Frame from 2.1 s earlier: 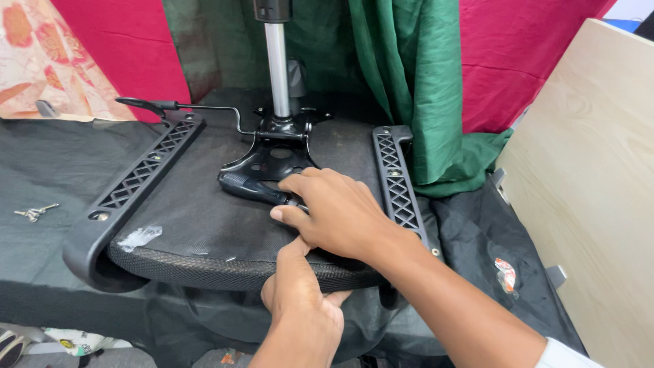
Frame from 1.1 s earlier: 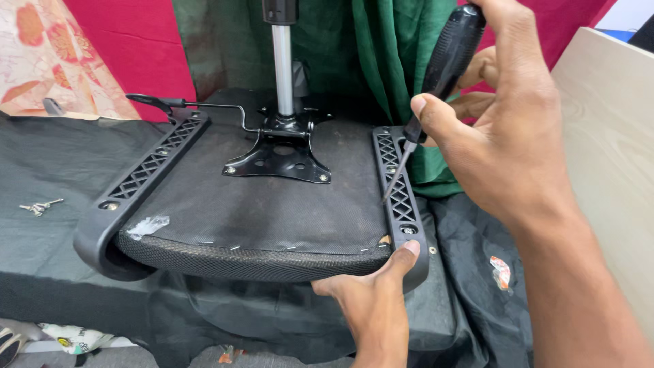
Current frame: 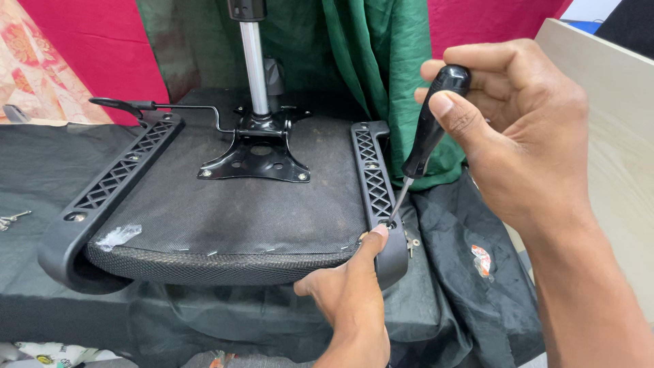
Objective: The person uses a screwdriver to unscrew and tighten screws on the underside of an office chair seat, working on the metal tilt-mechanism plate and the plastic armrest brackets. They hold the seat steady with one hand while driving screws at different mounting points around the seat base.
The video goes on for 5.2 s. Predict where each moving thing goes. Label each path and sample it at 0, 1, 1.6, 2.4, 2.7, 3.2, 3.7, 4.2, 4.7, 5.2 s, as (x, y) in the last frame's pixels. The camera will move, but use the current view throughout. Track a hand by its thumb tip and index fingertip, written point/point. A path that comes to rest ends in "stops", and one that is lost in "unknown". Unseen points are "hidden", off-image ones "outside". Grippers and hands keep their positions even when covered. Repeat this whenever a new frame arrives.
black-handled screwdriver: (423, 145) (423, 145) (423, 142) (400, 141) (401, 141) (412, 142) (429, 90) (396, 99) (393, 97) (381, 85)
left hand: (379, 227)/(320, 276) (370, 225)/(326, 268) (370, 224)/(325, 264) (366, 227)/(325, 266) (352, 222)/(326, 267) (331, 225)/(329, 262) (326, 223)/(327, 252) (287, 224)/(300, 247) (238, 225)/(250, 251) (211, 241)/(223, 258)
right hand: (435, 98)/(451, 60) (410, 101)/(431, 61) (409, 86)/(426, 61) (405, 97)/(396, 47) (377, 104)/(401, 59) (403, 113)/(423, 57) (424, 79)/(462, 15) (390, 94)/(414, 35) (390, 71)/(406, 33) (387, 48)/(399, 24)

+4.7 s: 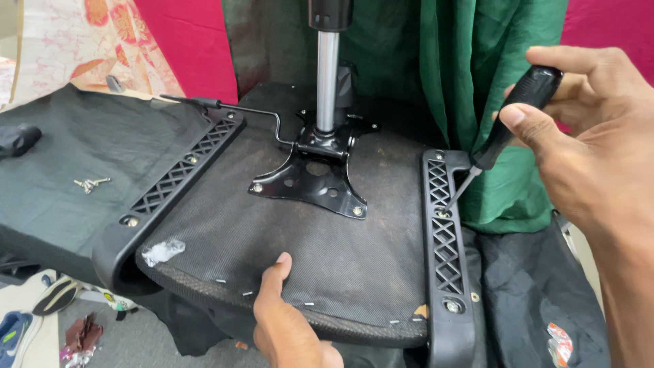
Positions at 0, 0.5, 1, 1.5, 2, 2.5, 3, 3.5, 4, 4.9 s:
black-handled screwdriver: (498, 139) (486, 126) (470, 124) (496, 141) (489, 131) (475, 127) (492, 125) (492, 125) (474, 123) (464, 128)
left hand: (281, 257)/(292, 276) (255, 252)/(266, 267) (203, 241)/(216, 242) (214, 254)/(210, 248) (226, 248)/(213, 241) (246, 251)/(224, 244) (318, 160)/(283, 132) (351, 64)/(337, 103) (350, 76)/(329, 89) (346, 86)/(320, 90)
right hand: (502, 105)/(539, 54) (506, 78)/(533, 44) (495, 73)/(500, 34) (486, 83)/(502, 79) (508, 94)/(526, 46) (477, 92)/(507, 40) (495, 87)/(533, 36) (500, 94)/(531, 38) (497, 85)/(510, 40) (461, 93)/(492, 51)

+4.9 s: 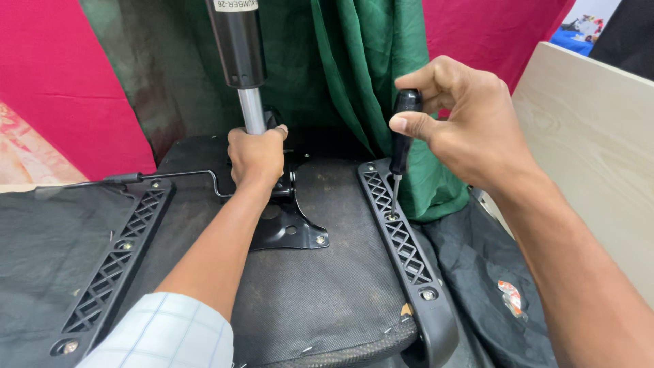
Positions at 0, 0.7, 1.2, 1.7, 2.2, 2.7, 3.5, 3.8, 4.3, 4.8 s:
black-handled screwdriver: (402, 148) (431, 149) (419, 153) (427, 150) (402, 111) (396, 111) (384, 107) (382, 105) (381, 103) (376, 107)
left hand: (282, 130)/(257, 138) (289, 127)/(259, 138) (288, 130)/(264, 140) (286, 129)/(261, 139) (285, 126)/(270, 140) (284, 126)/(269, 141) (285, 126)/(274, 143) (285, 126)/(274, 144) (285, 126)/(273, 142) (284, 126)/(270, 140)
right hand: (391, 122)/(405, 87) (421, 122)/(397, 97) (415, 105)/(396, 111) (417, 125)/(418, 82) (395, 105)/(415, 57) (390, 106)/(403, 60) (367, 86)/(379, 61) (377, 72)/(373, 53) (379, 66)/(374, 46) (371, 73)/(365, 54)

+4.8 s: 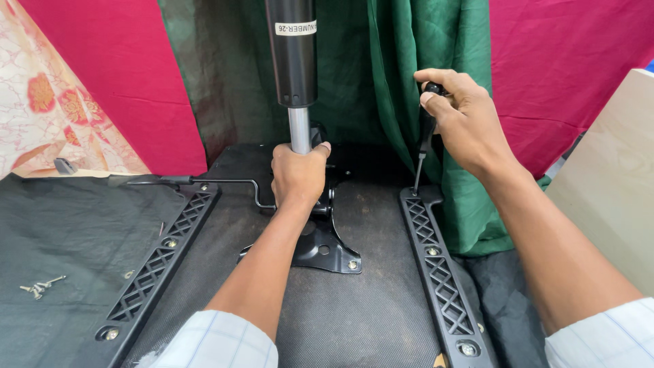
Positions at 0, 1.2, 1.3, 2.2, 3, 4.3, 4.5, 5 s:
right hand: (425, 98)/(420, 78) (426, 97)/(433, 84) (422, 109)/(436, 87) (427, 101)/(429, 72) (428, 103)/(434, 81) (425, 101)/(428, 77) stops

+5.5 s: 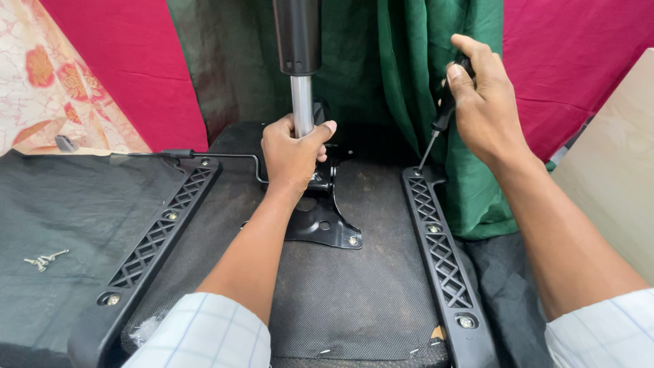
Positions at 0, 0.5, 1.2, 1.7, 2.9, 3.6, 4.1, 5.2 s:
right hand: (441, 72)/(449, 44) (449, 68)/(453, 33) (427, 79)/(438, 48) (432, 81)/(441, 47) (432, 83)/(448, 57) (438, 70)/(436, 42) (429, 76)/(433, 40) (438, 74)/(446, 46)

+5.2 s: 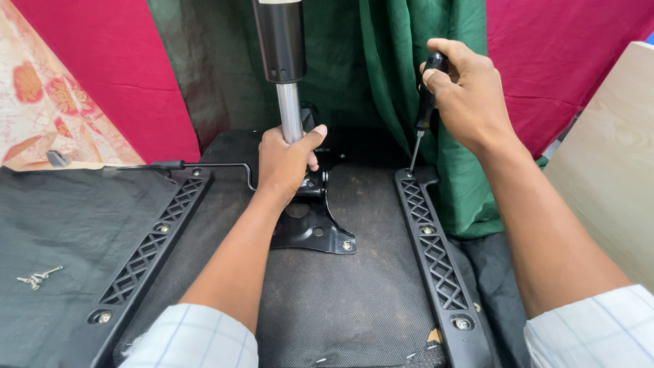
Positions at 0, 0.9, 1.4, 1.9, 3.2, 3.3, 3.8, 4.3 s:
right hand: (424, 73)/(430, 46) (421, 78)/(426, 47) (420, 74)/(424, 46) (415, 69)/(417, 42) (437, 65)/(433, 43) (428, 70)/(433, 49) (433, 69)/(434, 44) (428, 72)/(426, 53)

